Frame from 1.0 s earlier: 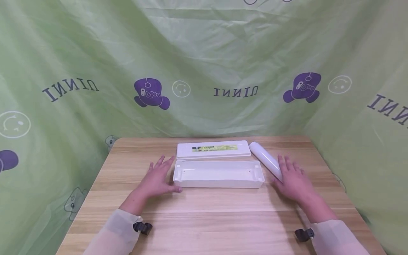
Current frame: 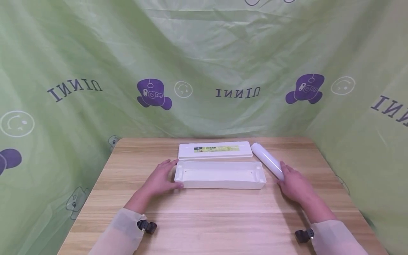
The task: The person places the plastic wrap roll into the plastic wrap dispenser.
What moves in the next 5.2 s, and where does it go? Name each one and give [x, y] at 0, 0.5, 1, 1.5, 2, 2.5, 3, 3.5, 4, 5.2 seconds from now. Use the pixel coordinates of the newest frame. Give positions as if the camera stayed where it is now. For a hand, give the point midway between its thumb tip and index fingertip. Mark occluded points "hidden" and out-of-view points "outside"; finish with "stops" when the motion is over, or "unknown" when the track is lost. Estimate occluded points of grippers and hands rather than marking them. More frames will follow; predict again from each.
plastic wrap roll: [274, 165] [275, 165] [275, 164] [274, 162] [271, 160] [266, 159] [262, 159] [258, 159] [255, 159] [249, 161]
right hand: [281, 172] [281, 172] [281, 170] [281, 168] [279, 165] [272, 163] [267, 163] [264, 162] [260, 163] [252, 163]

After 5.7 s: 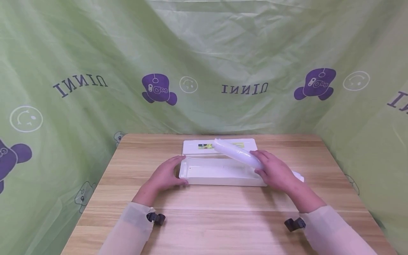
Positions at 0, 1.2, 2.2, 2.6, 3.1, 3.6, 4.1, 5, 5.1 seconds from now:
plastic wrap roll: [252, 159] [244, 160] [237, 164] [233, 164] [230, 165] [228, 166] stops
right hand: [254, 161] [244, 163] [236, 165] [233, 166] [229, 167] [227, 168] stops

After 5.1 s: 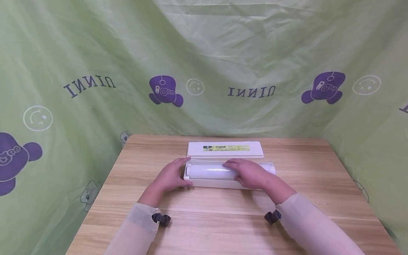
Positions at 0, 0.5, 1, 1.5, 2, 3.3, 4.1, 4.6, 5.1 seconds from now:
right hand: [230, 172] [230, 172] [230, 173] [230, 174] [234, 172] [245, 170] [248, 171] [252, 170] [256, 171]

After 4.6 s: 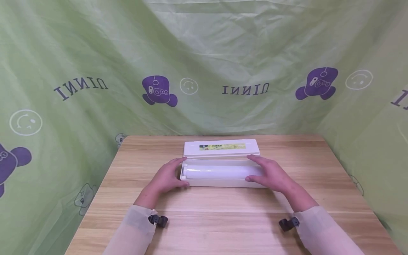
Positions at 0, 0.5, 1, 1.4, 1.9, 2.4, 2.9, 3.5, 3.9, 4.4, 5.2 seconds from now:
right hand: [247, 168] [252, 169] [256, 169] [258, 169] [262, 169] [264, 171] stops

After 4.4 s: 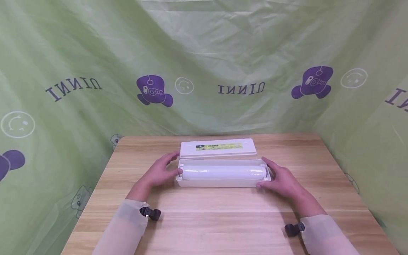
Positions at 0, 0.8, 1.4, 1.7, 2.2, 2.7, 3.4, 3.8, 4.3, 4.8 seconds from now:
left hand: [180, 161] [175, 152] [176, 148] [177, 147] [179, 148] [182, 149] [186, 149] [188, 148] [190, 151] [188, 152]

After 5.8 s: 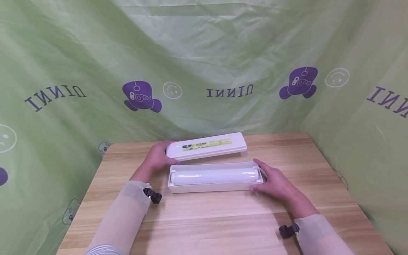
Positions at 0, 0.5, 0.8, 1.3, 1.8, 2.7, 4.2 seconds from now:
white dispenser lid with yellow label: [207, 145] [209, 145] [210, 146] [212, 149] [215, 151] [215, 156] [215, 167]
left hand: [176, 152] [176, 151] [177, 151] [178, 153] [179, 155] [179, 160] [178, 172]
right hand: [253, 173] [252, 164] [251, 157] [250, 150] [248, 151] [250, 156] [250, 167]

